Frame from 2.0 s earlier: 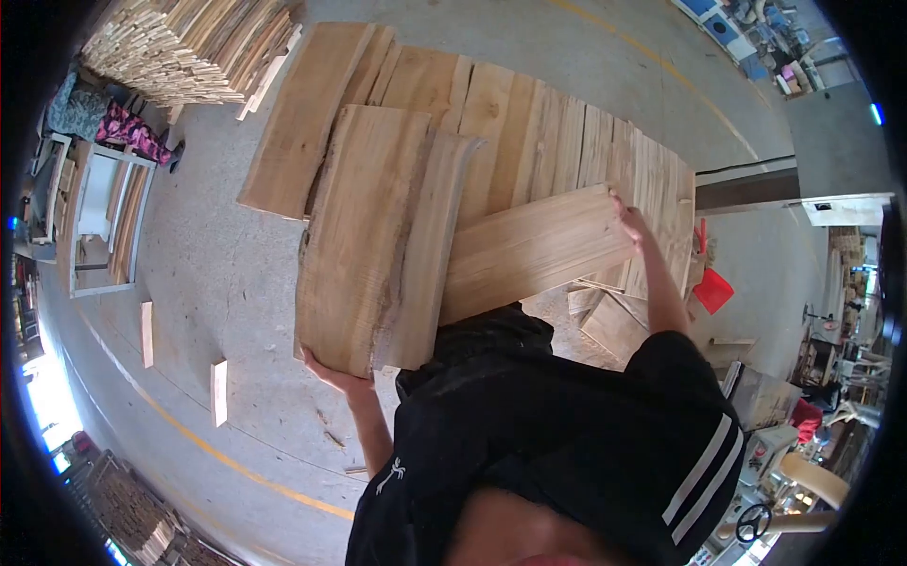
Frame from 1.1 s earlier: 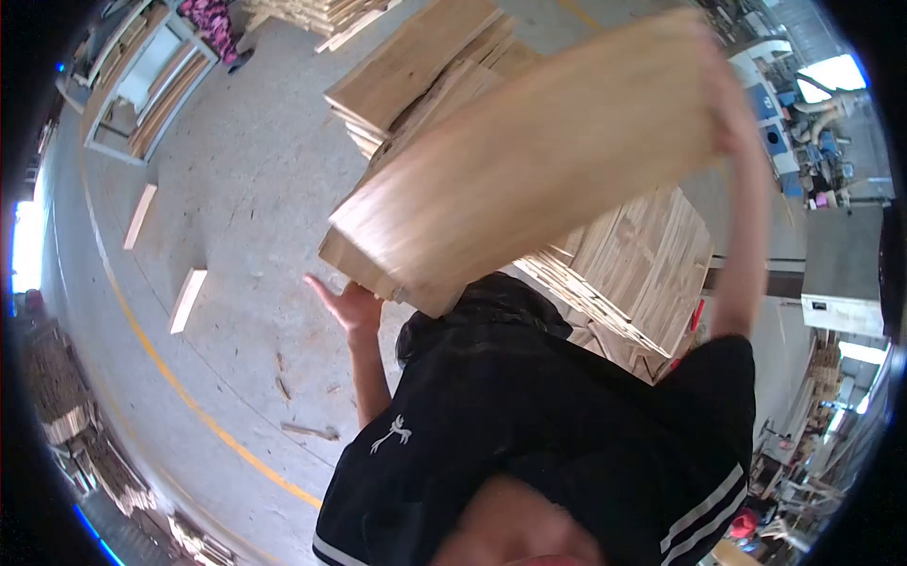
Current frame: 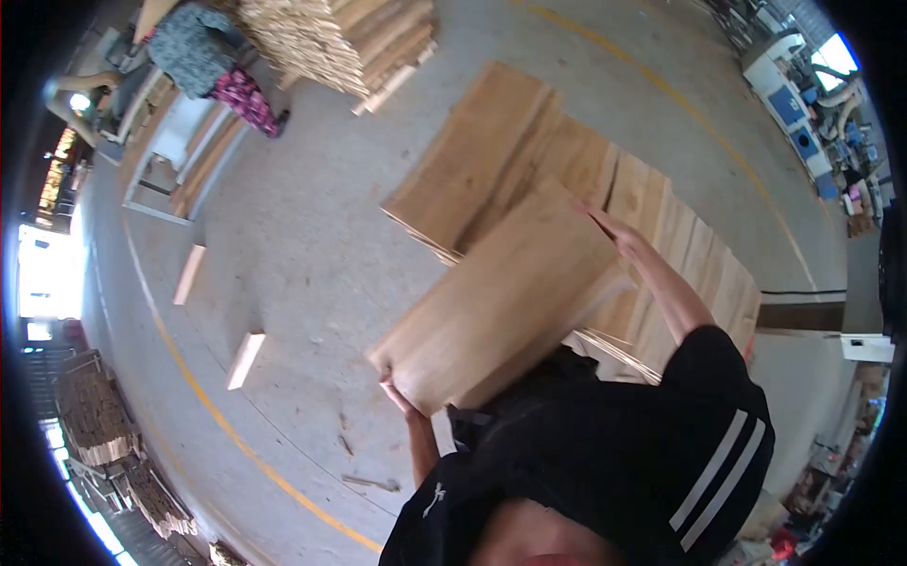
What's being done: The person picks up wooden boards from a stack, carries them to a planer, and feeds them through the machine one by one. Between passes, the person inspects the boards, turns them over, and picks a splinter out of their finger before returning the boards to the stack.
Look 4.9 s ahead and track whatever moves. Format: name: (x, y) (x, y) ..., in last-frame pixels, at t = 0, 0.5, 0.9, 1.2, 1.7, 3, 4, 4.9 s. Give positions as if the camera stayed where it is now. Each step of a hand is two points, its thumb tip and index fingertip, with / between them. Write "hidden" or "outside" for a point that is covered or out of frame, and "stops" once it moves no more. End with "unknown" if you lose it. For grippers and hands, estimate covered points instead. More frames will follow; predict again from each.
wide smooth tan board: (496, 297) (499, 410) (544, 508) (565, 552) outside outside outside (722, 547)
left hand: (382, 370)/(394, 348) (363, 350)/(390, 345) (473, 428)/(487, 413) (577, 464)/(580, 446) (677, 547)/(671, 539) outside outside (700, 538)/(725, 535)
right hand: (579, 204)/(568, 208) (644, 429)/(630, 404) (596, 546)/(591, 525) outside outside outside outside/(699, 563) (705, 546)/(702, 555)

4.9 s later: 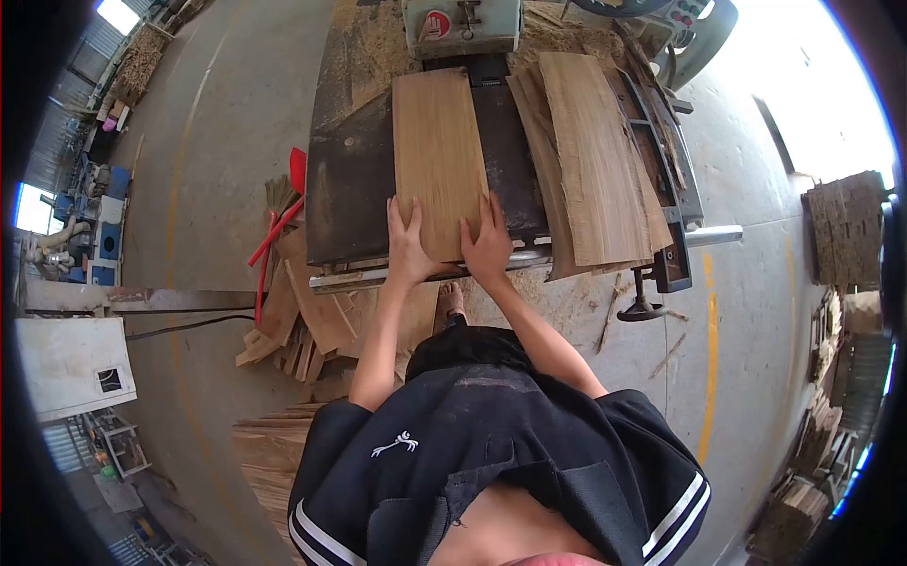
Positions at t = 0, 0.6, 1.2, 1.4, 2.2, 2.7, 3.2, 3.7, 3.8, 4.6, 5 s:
wide smooth tan board: (439, 163) (421, 173) (384, 152) (384, 160) (451, 174) (443, 123) (429, 80) (438, 82) (438, 82) (438, 82) hidden
narrow grey-streaked board: (592, 156) (592, 156) (592, 156) (592, 156) (592, 156) (592, 156) (592, 156) (592, 156) (590, 149) (468, 230) (467, 182)
left hand: (458, 266)/(415, 197) (439, 197)/(400, 163) (394, 156)/(372, 123) (392, 180)/(355, 148) (463, 283)/(426, 205) (461, 218)/(422, 149) (453, 165)/(417, 105) (451, 162)/(400, 126) (449, 174)/(404, 143) (490, 340)/(428, 260) (480, 289)/(438, 220)
right hand: (465, 220)/(485, 194) (434, 239)/(452, 193) (478, 190)/(487, 163) (470, 200)/(479, 176) (481, 232)/(493, 202) (476, 165)/(487, 147) (472, 118)/(478, 108) (528, 150)/(578, 109) (555, 173)/(610, 133) (497, 237)/(479, 239) (476, 239)/(498, 208)

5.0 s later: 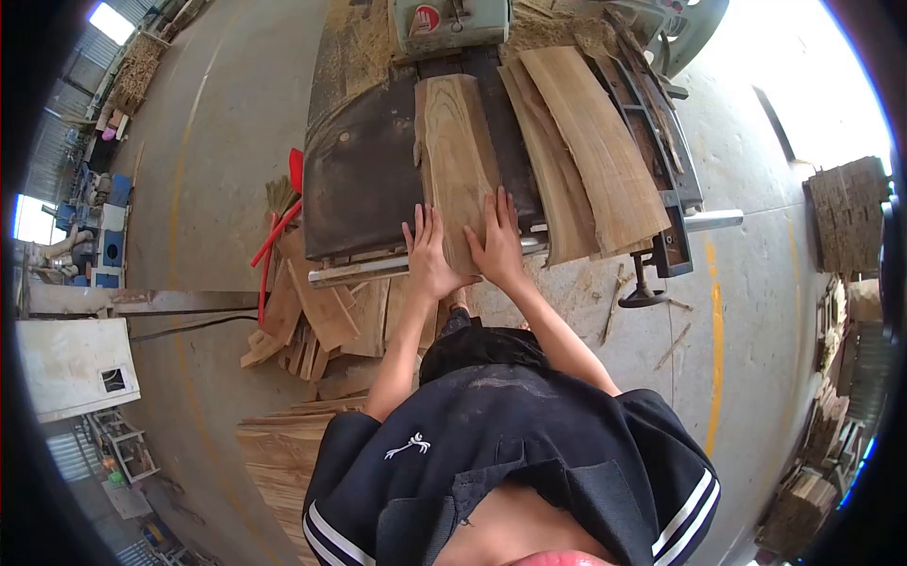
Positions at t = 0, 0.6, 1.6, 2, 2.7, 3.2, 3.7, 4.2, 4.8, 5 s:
narrow grey-streaked board: (459, 170) (453, 108) (468, 87) (468, 87) hidden hidden hidden hidden hidden hidden
board with rough bark edge: (598, 144) (598, 144) (588, 144) (511, 216) (463, 153) (454, 118) (450, 86) (465, 77) (472, 75) (472, 75)
narrow wavy-edged board: (553, 156) (553, 156) (553, 156) (553, 156) (553, 156) (553, 156) (553, 156) (579, 141) (485, 229) (475, 223)
left hand: (477, 277)/(433, 208) (474, 201)/(427, 135) (518, 246)/(495, 206) (548, 325)/(474, 257) (484, 251)/(430, 189) (478, 204)/(426, 147) (477, 170)/(423, 115) (476, 135)/(422, 87) (518, 344)/(448, 276) (501, 335)/(440, 272)
right hand: (471, 227)/(492, 195) (463, 144)/(482, 122) (568, 178)/(616, 139) (536, 208)/(491, 217) (474, 210)/(495, 178) (467, 158)/(485, 133) (473, 134)/(486, 107) (572, 196)/(616, 152) (526, 245)/(494, 251) (502, 254)/(502, 252)

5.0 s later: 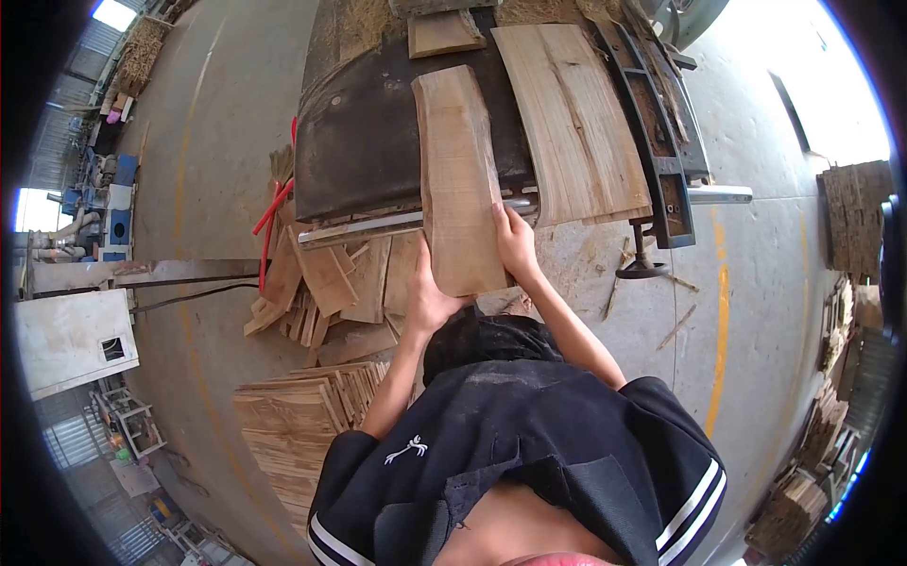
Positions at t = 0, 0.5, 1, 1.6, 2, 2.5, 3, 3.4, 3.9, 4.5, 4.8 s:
narrow wavy-edged board: (461, 181) (449, 118) (434, 79) (428, 43) (447, 42) (443, 33) (443, 33) (443, 33) hidden hidden hidden
wide pale board with dark knot streak: (571, 123) (571, 123) (571, 123) (571, 123) (571, 123) (561, 122) (475, 160) (442, 166) (423, 119) (410, 59) (412, 47)
left hand: (482, 297)/(422, 230) (469, 221)/(417, 170) (459, 182)/(413, 126) (457, 138)/(418, 85) (461, 111)/(417, 64) (527, 149)/(504, 115) (456, 196)/(461, 166) (449, 278)/(409, 199) (435, 228)/(394, 158) (428, 155)/(387, 96) (428, 136)/(390, 81)
right hand: (488, 213)/(491, 213) (465, 180)/(486, 148) (459, 135)/(474, 111) (458, 93)/(470, 73) (506, 115)/(538, 84) (601, 168)/(618, 161) (531, 205)/(518, 205) (490, 209)/(479, 203) (460, 180)/(485, 147) (452, 98)/(470, 78) (452, 88)/(470, 67)

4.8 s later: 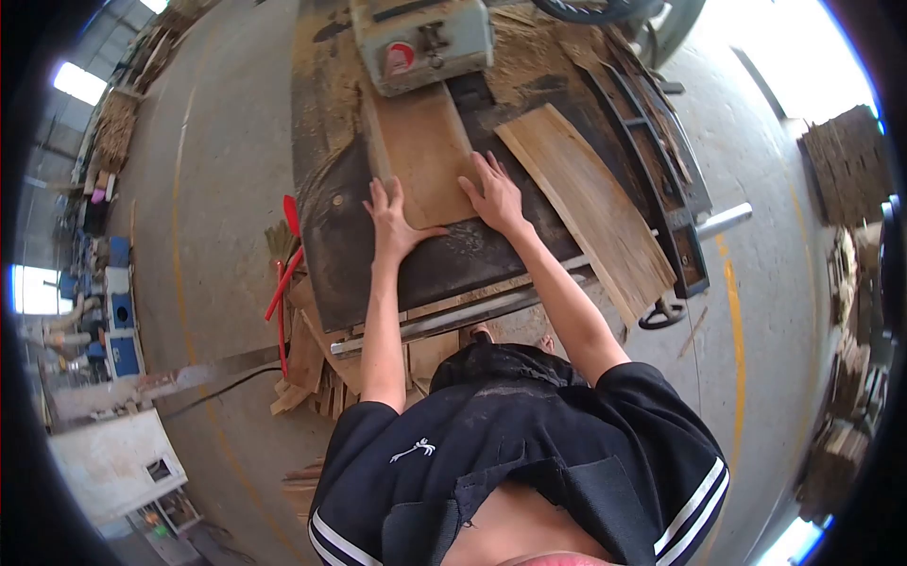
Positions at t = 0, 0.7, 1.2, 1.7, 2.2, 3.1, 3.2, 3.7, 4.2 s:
wide pale board with dark knot streak: (421, 153) (446, 174) (446, 174) (446, 174) hidden hidden hidden hidden hidden
tapered board with arched grain: (591, 209) (578, 221) (490, 289) (469, 247) (454, 202) (438, 151) (436, 148) (426, 135) hidden
left hand: (446, 235)/(394, 178) (479, 238)/(432, 182) (532, 400)/(474, 358) (504, 354)/(451, 305) (493, 316)/(431, 252) (459, 227)/(404, 169) (458, 222)/(401, 166) (461, 284)/(408, 254) (549, 536)/(551, 530)
right hand: (464, 182)/(478, 154) (589, 290)/(609, 230) (545, 312)/(540, 300) (519, 298)/(526, 265) (502, 250)/(509, 220) (471, 163)/(475, 141) (469, 159)/(473, 136) (465, 128)/(471, 112) (487, 478)/(473, 473)

